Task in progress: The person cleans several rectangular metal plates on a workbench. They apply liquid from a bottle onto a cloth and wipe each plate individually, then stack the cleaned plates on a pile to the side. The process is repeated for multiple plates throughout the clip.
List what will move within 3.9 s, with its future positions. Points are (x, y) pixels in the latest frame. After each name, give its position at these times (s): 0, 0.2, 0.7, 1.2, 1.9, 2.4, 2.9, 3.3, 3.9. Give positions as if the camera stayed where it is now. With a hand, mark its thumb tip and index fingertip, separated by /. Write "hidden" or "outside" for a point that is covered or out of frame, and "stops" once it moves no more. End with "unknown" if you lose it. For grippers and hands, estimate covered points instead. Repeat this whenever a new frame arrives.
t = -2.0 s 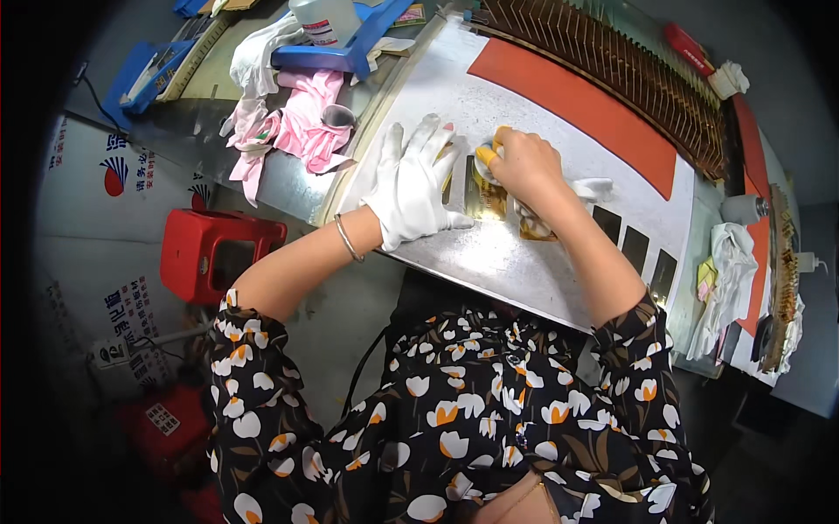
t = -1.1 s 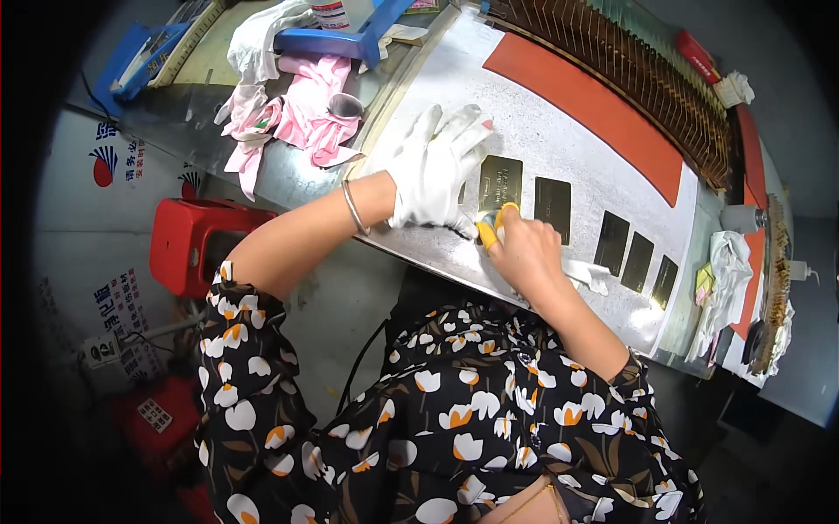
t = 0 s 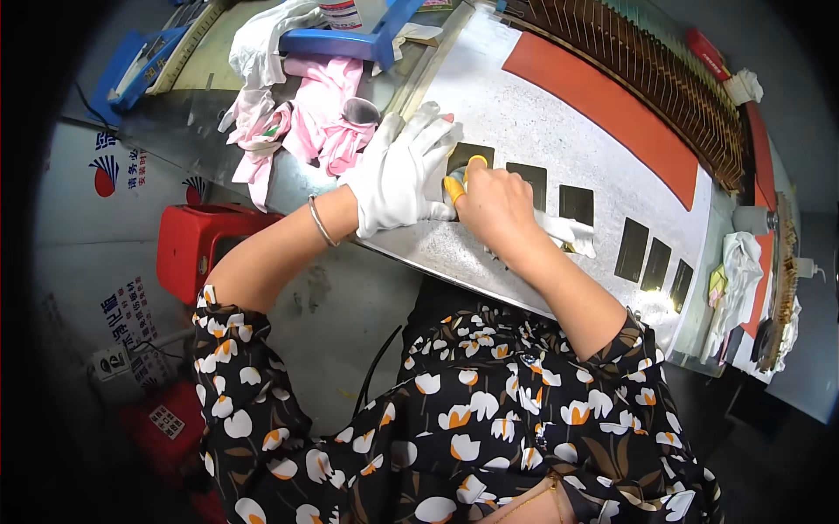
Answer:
white cloth wiping pad: (458, 187) (459, 211) (527, 314) (621, 344) (631, 350) (634, 352) (635, 346) (634, 338) (635, 348)
rectangular metal plate: (469, 168) (469, 168) (473, 181) (481, 182) outside hidden hidden hidden hidden
left hand: (446, 213)/(455, 129) (436, 227)/(456, 130) (458, 203)/(466, 144) (455, 211)/(468, 146) outside outside (558, 254)/(573, 177) (564, 241)/(560, 189) outside
right hand: (455, 184)/(477, 183) (455, 209)/(475, 208) (525, 313)/(537, 302) (617, 332)/(623, 332) (628, 342)/(631, 341) (630, 347)/(635, 345) (630, 336)/(634, 337) (635, 329)/(635, 329) (635, 341)/(636, 343)

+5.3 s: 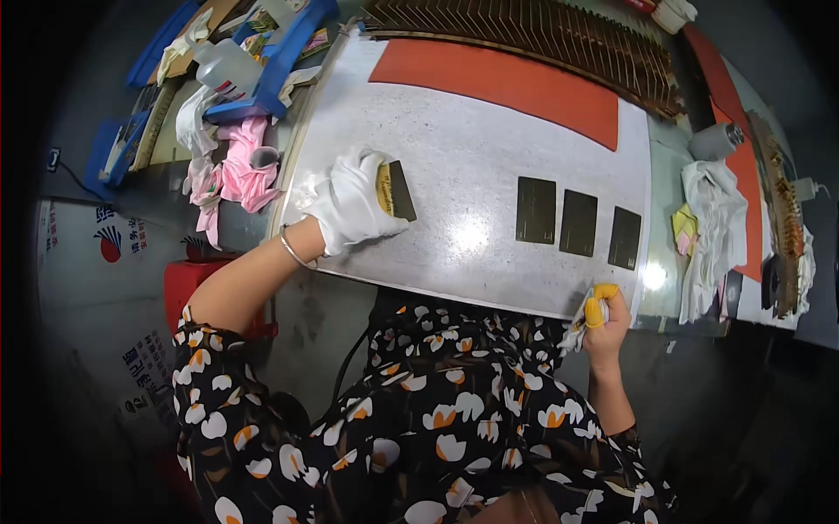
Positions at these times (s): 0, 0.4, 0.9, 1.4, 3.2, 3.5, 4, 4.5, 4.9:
white cloth wiping pad: (583, 317) (584, 319) (584, 327) (588, 327) (574, 302) (536, 232) (516, 242) (514, 277) (582, 313)
rectangular metal plate: (396, 190) (398, 189) (419, 158) hidden hidden hidden hidden hidden hidden
rectangular metal plate: (536, 210) (536, 210) (536, 210) (536, 210) (512, 221) (495, 219) (494, 218) (501, 221) (502, 219)
left hand: (396, 214)/(385, 159) (404, 215)/(387, 173) (419, 191)/(425, 122) outside (503, 254)/(527, 184) (479, 256)/(496, 176) (484, 253)/(495, 180) (483, 251)/(500, 185) (487, 243)/(496, 184)
right hand: (586, 298)/(588, 297) (585, 302)/(589, 301) (583, 312)/(588, 309) (585, 314)/(589, 315) (568, 293)/(578, 293) (535, 226)/(549, 226) (514, 238)/(531, 237) (502, 280)/(519, 278) (575, 305)/(585, 304)

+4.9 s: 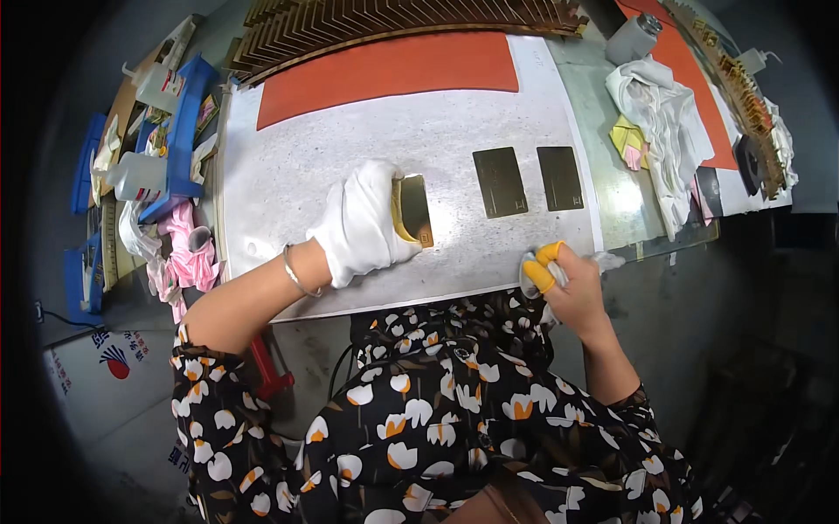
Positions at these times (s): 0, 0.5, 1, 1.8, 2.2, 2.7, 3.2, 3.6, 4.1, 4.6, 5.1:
white cloth wiping pad: (537, 272) (568, 282) (580, 282) (566, 282) (558, 277) (559, 277) (560, 279) (587, 281) (609, 250) (539, 186) (537, 213)
rectangular metal plate: (413, 211) (373, 162) hidden hidden hidden hidden hidden hidden hidden hidden hidden
rectangular metal plate: (499, 182) (499, 182) (499, 182) (503, 183) (504, 184) (580, 16) hidden hidden hidden hidden hidden
rectangular metal plate: (560, 178) (560, 178) (560, 178) (560, 178) (560, 178) (560, 178) (560, 178) (560, 178) (554, 178) (540, 175) (540, 175)
left hand: (412, 238)/(398, 178) (379, 192)/(365, 115) (306, 8)/outside (492, 230)/(485, 149) (499, 213)/(486, 160) (581, 46)/outside (579, 31)/(556, 2) (561, 198)/(561, 117) (545, 202)/(539, 148) (525, 223)/(522, 147) (519, 233)/(519, 146)
right hand: (526, 267)/(539, 262) (561, 272)/(566, 268) (580, 260)/(583, 262) (558, 269)/(563, 267) (547, 267)/(553, 262) (547, 270)/(554, 264) (545, 274)/(557, 265) (573, 276)/(580, 272) (614, 224)/(608, 227) (540, 184)/(554, 180) (535, 211)/(549, 211)

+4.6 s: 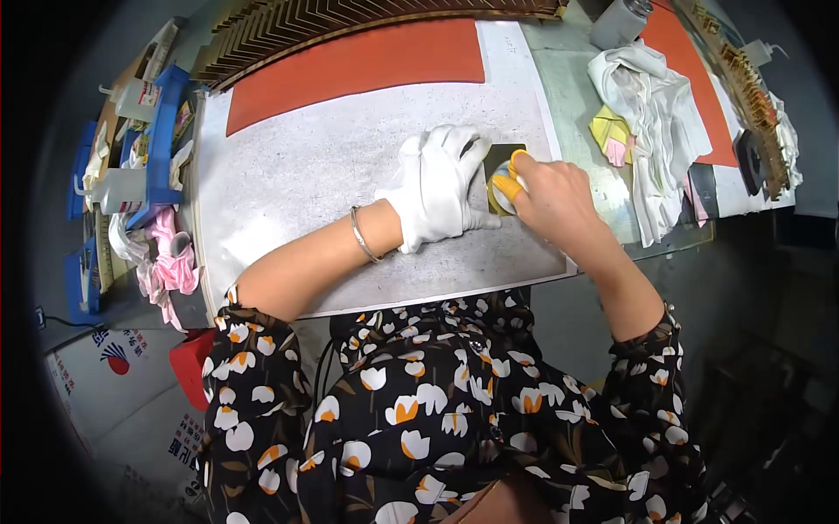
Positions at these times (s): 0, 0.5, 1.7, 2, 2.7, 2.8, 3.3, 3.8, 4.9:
white cloth wiping pad: (506, 185) (505, 213) (606, 225) (597, 236) stops
rectangular metal plate: (503, 173) (503, 173) (517, 99) hidden hidden hidden hidden hidden hidden
left hand: (491, 225)/(487, 142) (484, 236)/(484, 142) (520, 122)/(513, 51) (530, 2)/outside (473, 9)/outside (467, 12)/outside (479, 7)/outside (495, 9)/outside (511, 29)/outside
right hand: (507, 183)/(523, 177) (502, 211)/(518, 211) (622, 204)/(606, 210) stops

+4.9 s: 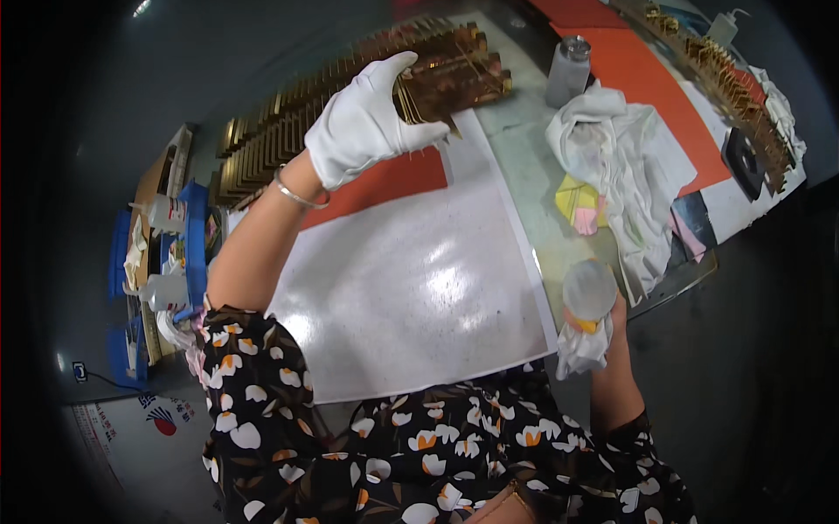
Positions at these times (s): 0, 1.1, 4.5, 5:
white cloth wiping pad: (589, 301) (600, 292) hidden (620, 280)
engraved gold metal plate: (422, 105) (445, 276) stops
engraved gold metal plate: (422, 105) (388, 286) (376, 284) (376, 284)
engraved gold metal plate: (422, 105) (365, 308) (319, 308) (319, 308)
engraved gold metal plate: (422, 105) (366, 308) (311, 317) (311, 317)
engraved gold metal plate: (422, 105) (367, 307) (289, 342) (289, 342)
left hand: (444, 139)/(415, 65) (367, 318)/(368, 245) (304, 294)/(319, 247) (353, 261)/(359, 224)

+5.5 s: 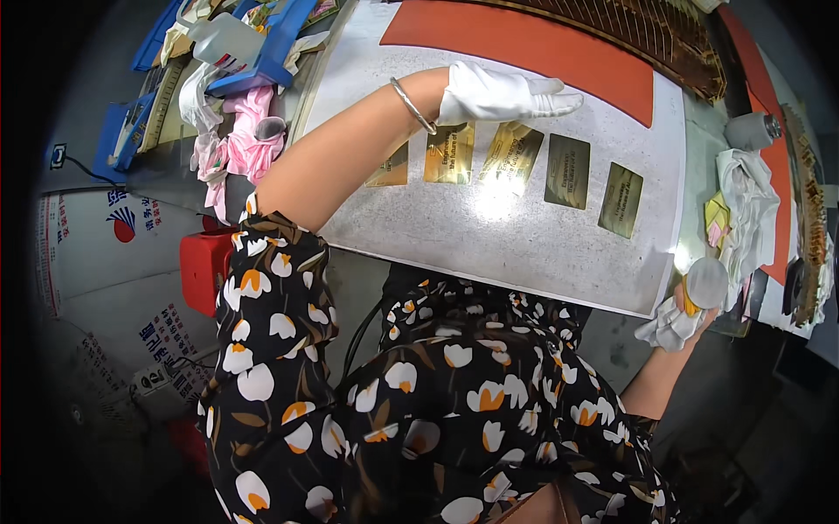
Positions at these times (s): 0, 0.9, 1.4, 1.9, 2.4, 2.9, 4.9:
white cloth wiping pad: (699, 292) (475, 165) (477, 196) (516, 211) (480, 165) (471, 155) outside
translucent squeeze bottle: (227, 42) (227, 42) (227, 42) (227, 42) (227, 42) (227, 42) (251, 35)
left hand: (574, 110)/(562, 88) (442, 175)/(442, 105) (440, 168)/(442, 106) (478, 112)/(472, 102) (440, 182)/(445, 102) (448, 181)/(447, 107) (265, 41)/(238, 38)
right hand: (719, 291)/(707, 271) (486, 161)/(479, 154) (481, 189)/(487, 187) (532, 213)/(522, 201) (489, 165)/(487, 158) (475, 159)/(475, 158) outside

